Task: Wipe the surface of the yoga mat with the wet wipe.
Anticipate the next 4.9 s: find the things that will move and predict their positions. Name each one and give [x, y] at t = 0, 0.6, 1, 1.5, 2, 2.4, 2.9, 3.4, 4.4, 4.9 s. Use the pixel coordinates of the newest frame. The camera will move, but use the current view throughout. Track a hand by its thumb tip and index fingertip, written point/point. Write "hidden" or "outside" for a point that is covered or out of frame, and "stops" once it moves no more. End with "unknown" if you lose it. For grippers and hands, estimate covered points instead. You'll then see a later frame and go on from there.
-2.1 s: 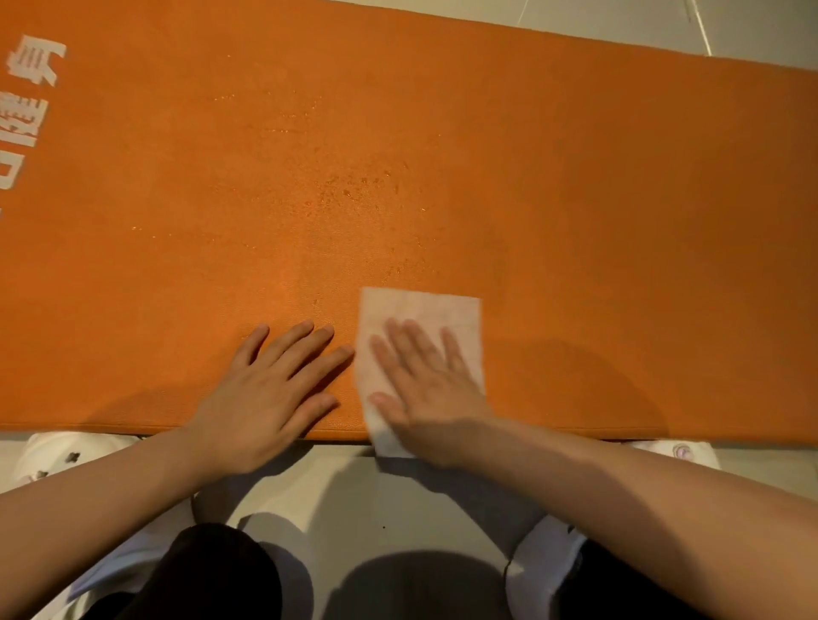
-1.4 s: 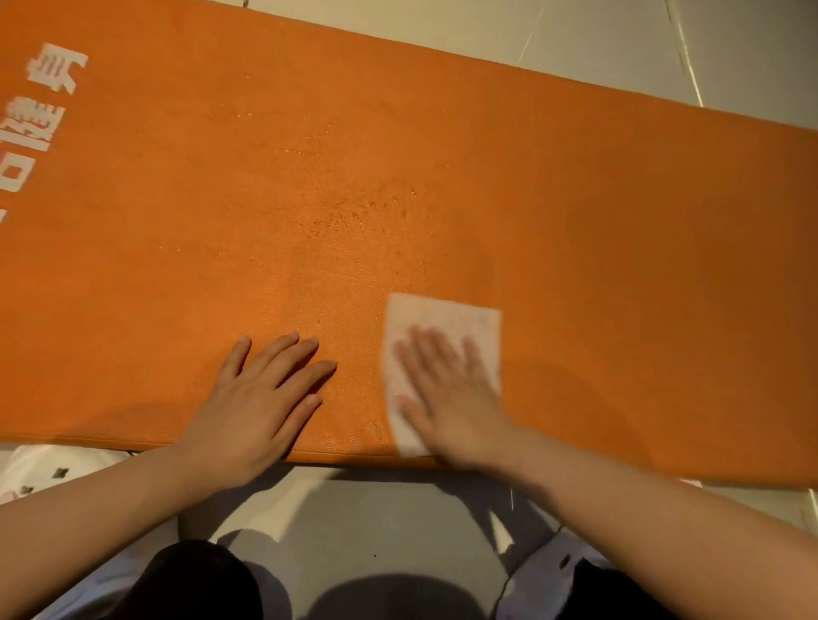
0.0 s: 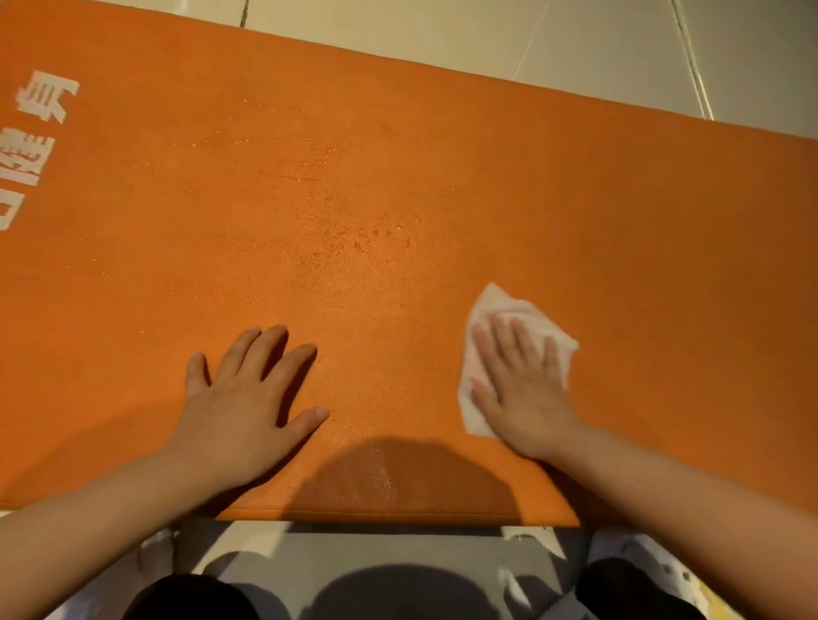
white wet wipe: [515, 364] [556, 284] [427, 266] [540, 258] [512, 149] [474, 121] [602, 135] [457, 122] [657, 263] [426, 257]
left hand: [325, 408]/[312, 340] [366, 289]/[313, 187] [375, 288]/[315, 185] [372, 284]/[312, 184] [375, 285]/[314, 187] [371, 287]/[311, 191] [375, 270]/[311, 188] [379, 268]/[313, 182] [366, 279]/[315, 198] [293, 366]/[286, 318]
right hand: [473, 377]/[490, 319] [517, 292]/[526, 251] [394, 281]/[385, 240] [499, 272]/[506, 239] [480, 151]/[491, 121] [435, 117]/[459, 92] [570, 120]/[593, 109] [425, 125]/[434, 93] [625, 250]/[655, 240] [378, 261]/[402, 224]

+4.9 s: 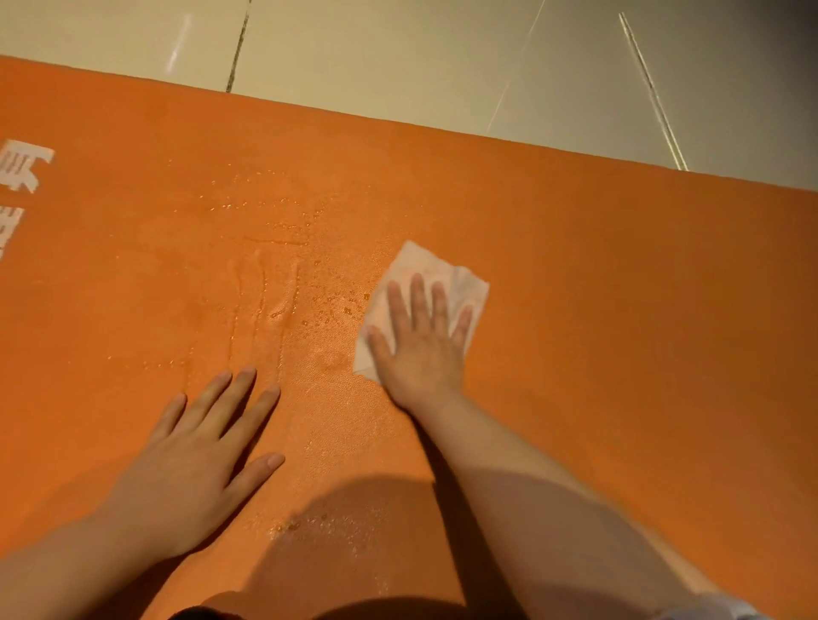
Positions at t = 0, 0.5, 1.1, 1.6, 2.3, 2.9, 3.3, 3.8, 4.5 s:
white wet wipe: [419, 317] [617, 418] [537, 545] [404, 598] [456, 566] [445, 579] outside [448, 537] [419, 531]
left hand: [277, 448]/[271, 389] [242, 515]/[239, 457] [234, 536]/[233, 478] [270, 542]/[273, 476] outside/[443, 616] outside [452, 511]/[452, 527] [346, 541]/[337, 484] [297, 528]/[317, 467]
right hand: [370, 324]/[394, 282] [579, 401]/[612, 378] [507, 578]/[492, 478] outside/[346, 540] [435, 534]/[415, 496] outside [521, 550]/[541, 545] [400, 527]/[409, 448] [353, 542]/[357, 456]

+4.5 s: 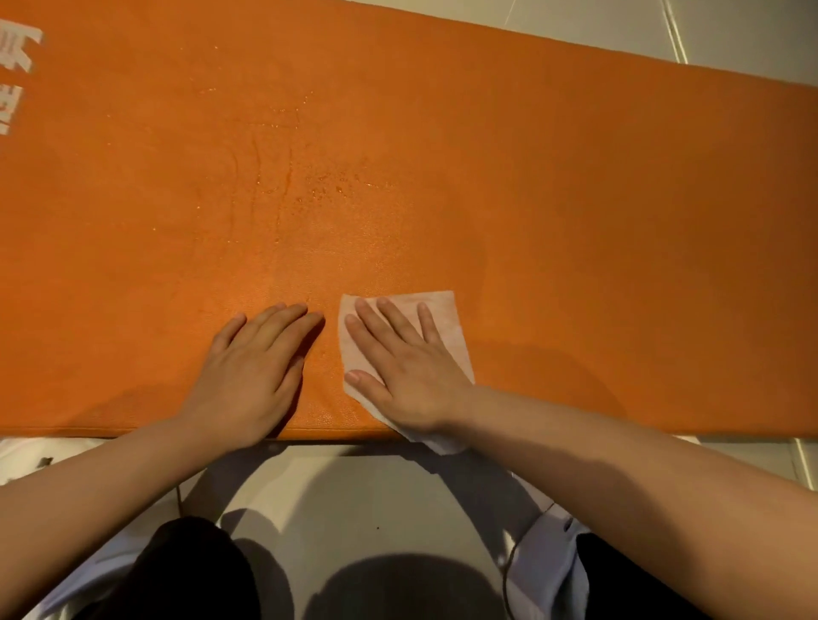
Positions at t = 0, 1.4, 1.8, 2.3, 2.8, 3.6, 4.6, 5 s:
white wet wipe: [405, 366] [523, 260] [428, 221] [526, 188] [499, 121] [508, 75] [562, 172] [483, 183]
left hand: [300, 357]/[316, 320] [331, 236]/[283, 177] [328, 221]/[292, 122] [332, 209]/[285, 116] [333, 202]/[286, 120] [335, 168]/[283, 128] [332, 207]/[284, 116] [332, 214]/[288, 116]
right hand: [348, 368]/[350, 311] [482, 247]/[505, 209] [395, 198]/[408, 158] [492, 162]/[515, 137] [469, 91]/[489, 65] [494, 33]/[519, 21] [547, 141]/[575, 123] [432, 161]/[469, 141]

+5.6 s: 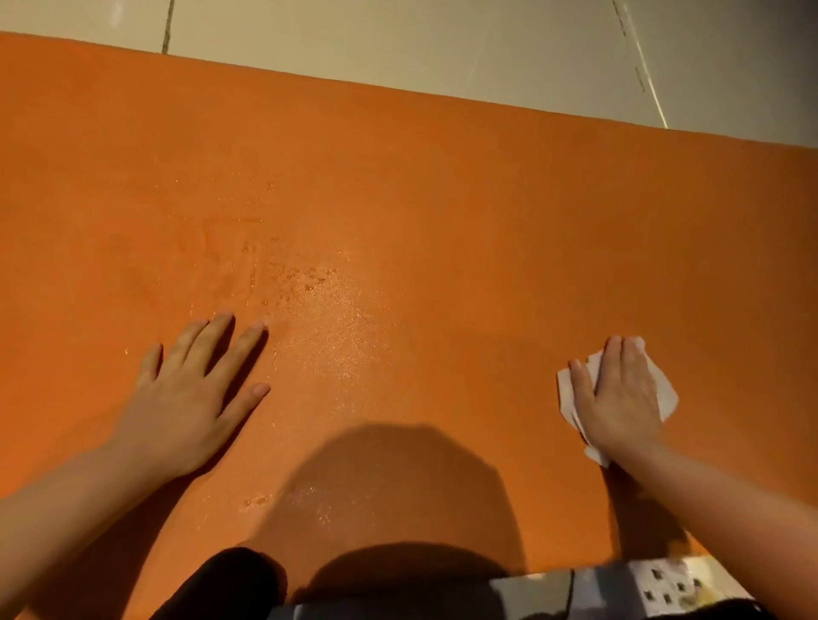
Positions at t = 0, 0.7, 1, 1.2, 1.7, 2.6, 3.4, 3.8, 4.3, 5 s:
white wet wipe: [617, 396] [448, 466] [547, 486] [371, 516] [231, 545] [233, 545] [161, 538] [426, 439] [252, 449] [230, 435]
left hand: [265, 381]/[258, 325] [178, 541]/[190, 470] [175, 542]/[185, 483] [176, 541]/[182, 488] [192, 603]/[221, 523] outside/[249, 588] [63, 542]/[82, 459] [54, 545]/[69, 463] [5, 553]/[21, 477] outside
right hand: [575, 359]/[614, 338] [392, 455]/[423, 387] [504, 447]/[548, 427] [311, 499]/[364, 427] [243, 468]/[206, 466] [272, 495]/[234, 501] [73, 615]/[111, 509] [373, 433]/[414, 386] [182, 486]/[223, 395] [160, 474]/[199, 392]

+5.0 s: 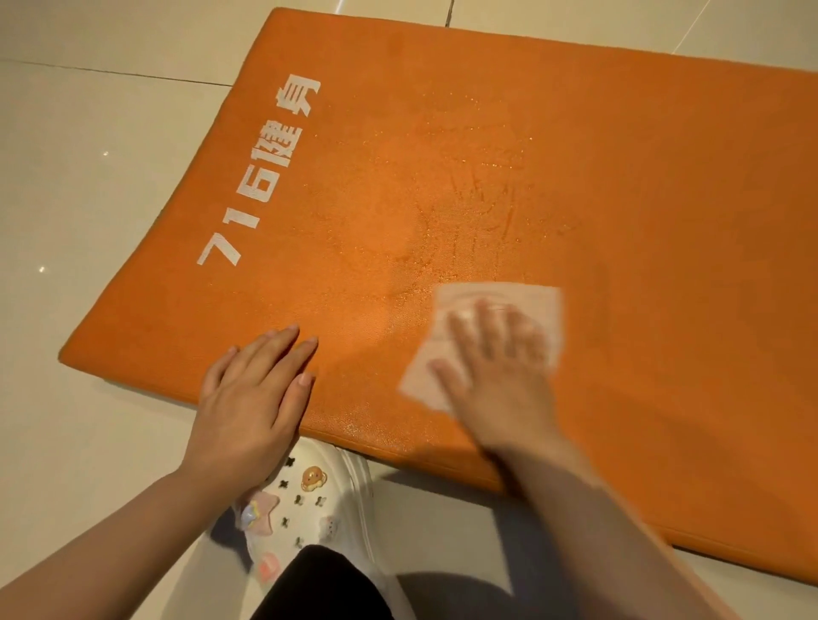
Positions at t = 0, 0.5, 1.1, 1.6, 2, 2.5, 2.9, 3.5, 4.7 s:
white wet wipe: [486, 348] [384, 392] [469, 376] [447, 283] [401, 364] [646, 289] [454, 244] [632, 245] [493, 412]
left hand: [305, 371]/[313, 341] [296, 355]/[302, 338] [246, 351]/[250, 322] [235, 348]/[232, 329] [332, 318]/[315, 289] [338, 323]/[315, 294] [380, 300]/[324, 251] [375, 304]/[325, 250] [361, 316]/[328, 273]
right hand: [439, 360]/[454, 310] [342, 423]/[350, 379] [421, 384]/[435, 334] [409, 294]/[425, 249] [361, 388]/[361, 328] [591, 285]/[635, 257] [405, 258]/[420, 211] [571, 250]/[607, 222] [447, 421]/[465, 380]

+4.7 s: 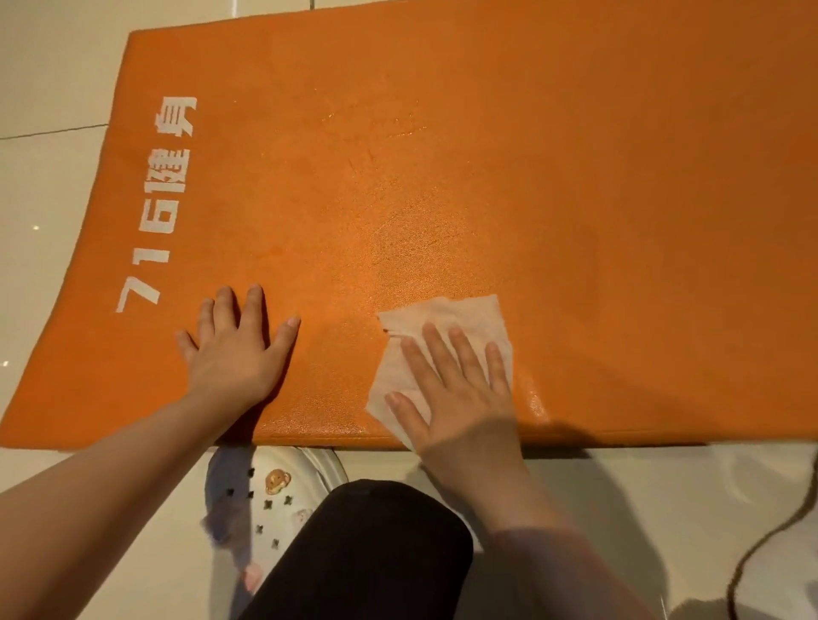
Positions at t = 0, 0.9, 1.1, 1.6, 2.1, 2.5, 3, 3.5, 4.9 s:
white wet wipe: [442, 368] [434, 377] [434, 377] [434, 377] [434, 377] [434, 377] [434, 377] [434, 377] [493, 194]
left hand: [293, 314]/[253, 283] [223, 374]/[232, 341] [55, 357]/[124, 324] unknown
right hand: [396, 389]/[410, 347] [422, 416]/[433, 354] [430, 584]/[440, 529] outside outside outside [250, 559]/[247, 579] [343, 473]/[351, 481] [450, 176]/[488, 147]

